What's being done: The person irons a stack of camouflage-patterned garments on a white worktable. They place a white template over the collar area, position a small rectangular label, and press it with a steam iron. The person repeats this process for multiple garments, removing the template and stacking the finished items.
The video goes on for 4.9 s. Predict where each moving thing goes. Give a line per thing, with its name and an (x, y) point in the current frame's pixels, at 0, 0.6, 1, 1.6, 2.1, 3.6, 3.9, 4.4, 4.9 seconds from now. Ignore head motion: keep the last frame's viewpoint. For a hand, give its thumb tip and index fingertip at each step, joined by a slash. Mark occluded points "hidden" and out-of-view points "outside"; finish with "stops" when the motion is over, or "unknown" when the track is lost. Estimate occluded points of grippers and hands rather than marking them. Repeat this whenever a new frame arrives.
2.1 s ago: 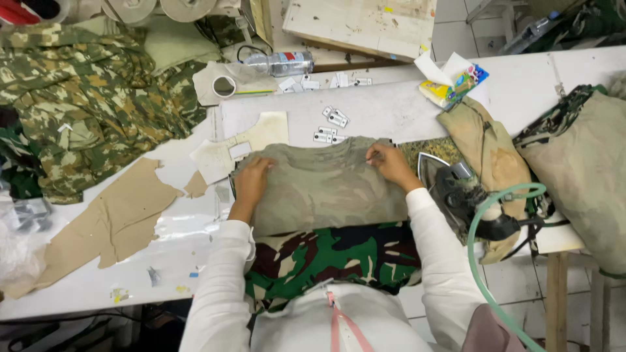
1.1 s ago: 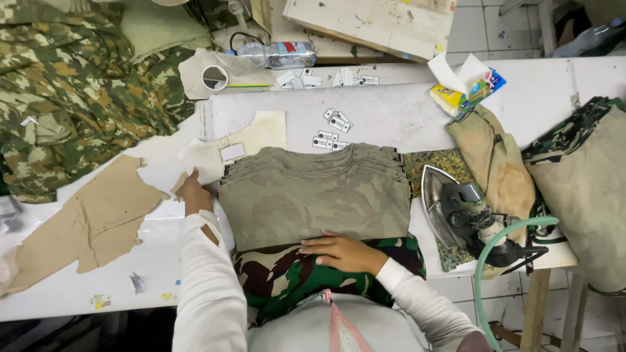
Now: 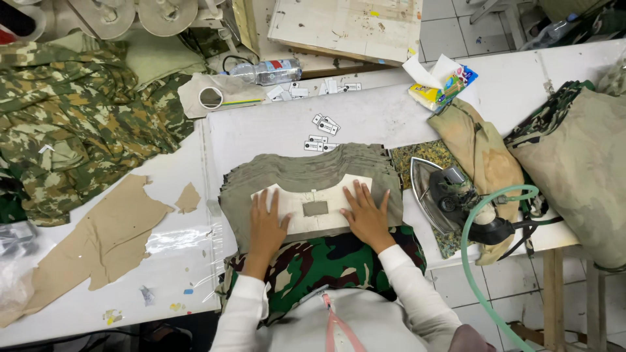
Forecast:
left hand: (290, 214)/(277, 190) (301, 219)/(291, 195) stops
right hand: (340, 208)/(342, 189) (341, 202)/(348, 180) (342, 202)/(349, 180) (342, 198)/(349, 177) (340, 197)/(349, 181) (317, 150)/(317, 142) (316, 149)/(316, 140) (308, 142)/(308, 140) (301, 150)/(303, 139)

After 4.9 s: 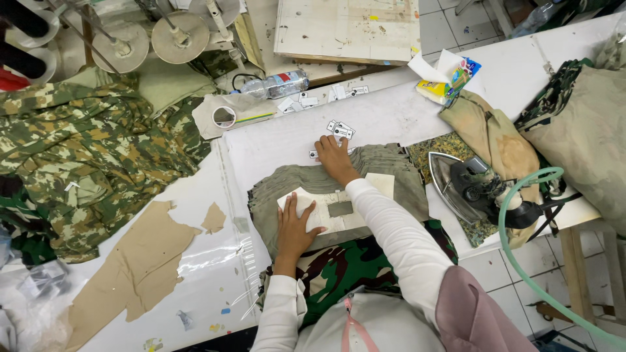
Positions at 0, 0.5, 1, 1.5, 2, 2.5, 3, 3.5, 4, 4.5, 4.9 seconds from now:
steam iron with green hose: (472, 189) (472, 189) (472, 189) (472, 189) (472, 189) (472, 189) (472, 189) (465, 189) (368, 202) (358, 204) (388, 195)
small white printed label: hidden hidden hidden hidden (338, 194) (340, 210) stops
left hand: (327, 228)/(315, 202) (327, 228)/(315, 203) (325, 228)/(314, 202) (325, 227)/(313, 202) (326, 228)/(319, 205) (324, 230)/(332, 211) (324, 229)/(332, 211) (325, 228)/(333, 211) (325, 228)/(333, 210) (327, 223)/(309, 200) (298, 216)/(265, 199)
right hand: (318, 158)/(319, 147) (315, 151)/(316, 138) (323, 143)/(319, 133) (319, 148)/(318, 140) (342, 192)/(344, 190) (345, 208)/(352, 203) (376, 187)/(383, 180) (460, 180)/(470, 166) (362, 203)/(359, 183) (338, 199)/(347, 184) (371, 179)/(387, 166)

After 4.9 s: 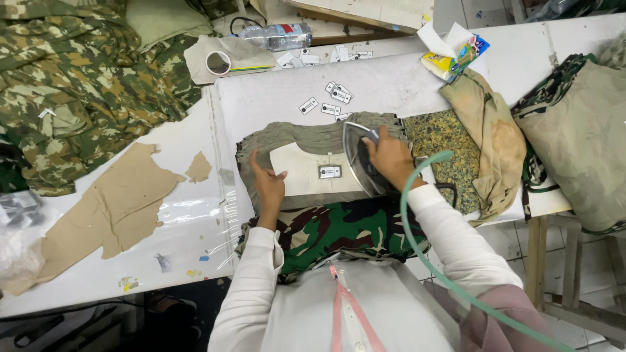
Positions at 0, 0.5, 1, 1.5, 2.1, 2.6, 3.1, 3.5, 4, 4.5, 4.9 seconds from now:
white collar template with cutout: (328, 169) (232, 149) (253, 111) (249, 115) (249, 115) (249, 115) (249, 115) (249, 115) (249, 115) (241, 111) (329, 147)
steam iron with green hose: (377, 162) (347, 174) (455, 155) (465, 160) stops
camouflage garment panel: hidden hidden hidden (341, 224) (342, 225) (346, 226) (333, 170) (329, 171) (331, 172) (325, 173) (325, 173)
left hand: (284, 173)/(253, 152) (198, 182)/(168, 184) (226, 149)/(203, 159) (296, 265)/(313, 255) (335, 253)/(311, 239) (285, 239)/(282, 242) (278, 156)/(279, 140) (304, 164)/(303, 146) (265, 157)/(249, 142) (207, 144)/(186, 140) (274, 151)/(262, 143)
right hand: (363, 143)/(380, 133) (334, 173)/(340, 156) (443, 129)/(462, 126) (385, 243)/(390, 237) (370, 232)/(384, 215) (421, 220)/(419, 217) (385, 146)/(377, 139) (380, 141)/(377, 137) (363, 144)/(365, 144) (350, 150)/(349, 131) (403, 136)/(413, 118)

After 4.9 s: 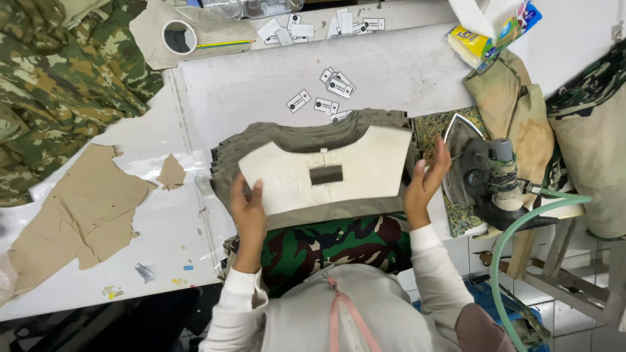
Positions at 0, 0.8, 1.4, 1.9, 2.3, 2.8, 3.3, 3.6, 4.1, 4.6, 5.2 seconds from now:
white collar template with cutout: (326, 172) (320, 184) stops
small white printed label: (341, 116) (341, 116) (341, 116) (341, 116) (341, 116) (341, 116) (344, 116) (348, 103) (334, 146) (320, 187) (324, 186)
left hand: (258, 179)/(243, 166) (301, 201)/(284, 170) (301, 200)/(285, 169) (302, 203)/(290, 171) (302, 203)/(295, 174) (302, 205)/(296, 176) (302, 205)/(296, 175) (302, 203)/(296, 175) (301, 204)/(298, 175) (301, 206)/(309, 183) (302, 206)/(312, 188)
right hand: (418, 163)/(434, 140) (352, 183)/(358, 162) (349, 184)/(359, 161) (350, 184)/(360, 162) (352, 186)/(360, 163) (353, 189)/(361, 167) (346, 116)/(355, 101) (351, 100)/(355, 99) (312, 123)/(317, 122) (325, 186)/(327, 177) (330, 185)/(345, 172)

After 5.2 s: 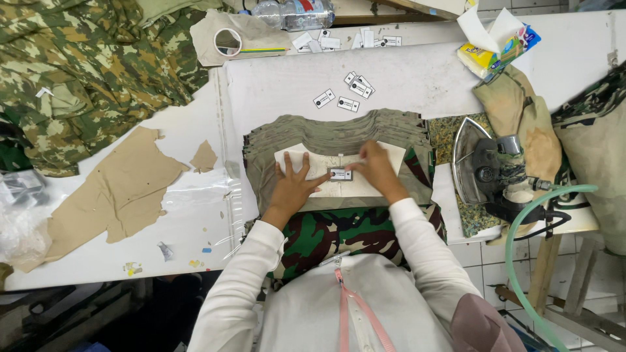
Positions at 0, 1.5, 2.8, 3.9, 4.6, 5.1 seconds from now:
white collar template with cutout: (340, 172) (340, 172) (262, 122) stops
steam iron with green hose: (494, 171) (364, 178) (446, 178) (495, 174) stops
left hand: (320, 189)/(330, 173) (320, 190)/(322, 168) (229, 161)/(198, 162) (284, 262)/(306, 254) (313, 266)/(315, 246) (327, 230)/(328, 225)
right hand: (347, 171)/(361, 158) (349, 175)/(358, 160) (433, 168)/(447, 157) (403, 276)/(395, 252) (410, 266)/(415, 268) (434, 233)/(419, 235)

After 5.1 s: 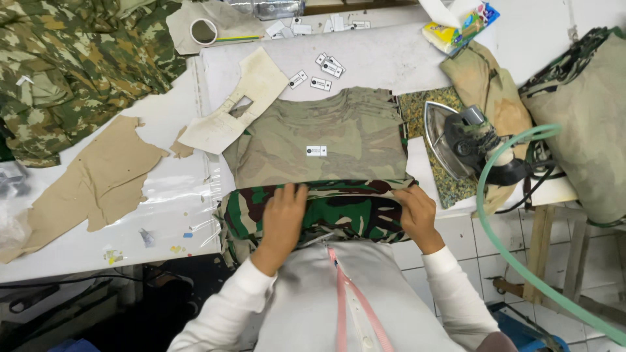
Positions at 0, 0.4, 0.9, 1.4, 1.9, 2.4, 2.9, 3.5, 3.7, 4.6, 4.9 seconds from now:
white collar template with cutout: (239, 106) (239, 106) (239, 106) (239, 106) (224, 98) (286, 82) (316, 143) stops
camouflage garment panel: (328, 191) (318, 150) (314, 146) (310, 146) (312, 146) stops
left hand: (301, 197)/(302, 190) (252, 131)/(256, 131) (287, 158)/(266, 127) (185, 151)/(191, 161) (186, 121)/(181, 125) (236, 92)/(231, 87) (297, 150)/(290, 127) (300, 161)/(288, 135) (300, 162)/(289, 134) (243, 126)/(225, 107) (296, 161)/(289, 134)
right hand: (404, 192)/(390, 194) (373, 115)/(363, 112) (345, 144)/(341, 125) (311, 140)/(311, 134) (272, 122)/(274, 123) (367, 75)/(371, 61) (348, 147)/(350, 127) (344, 142)/(348, 127) stops

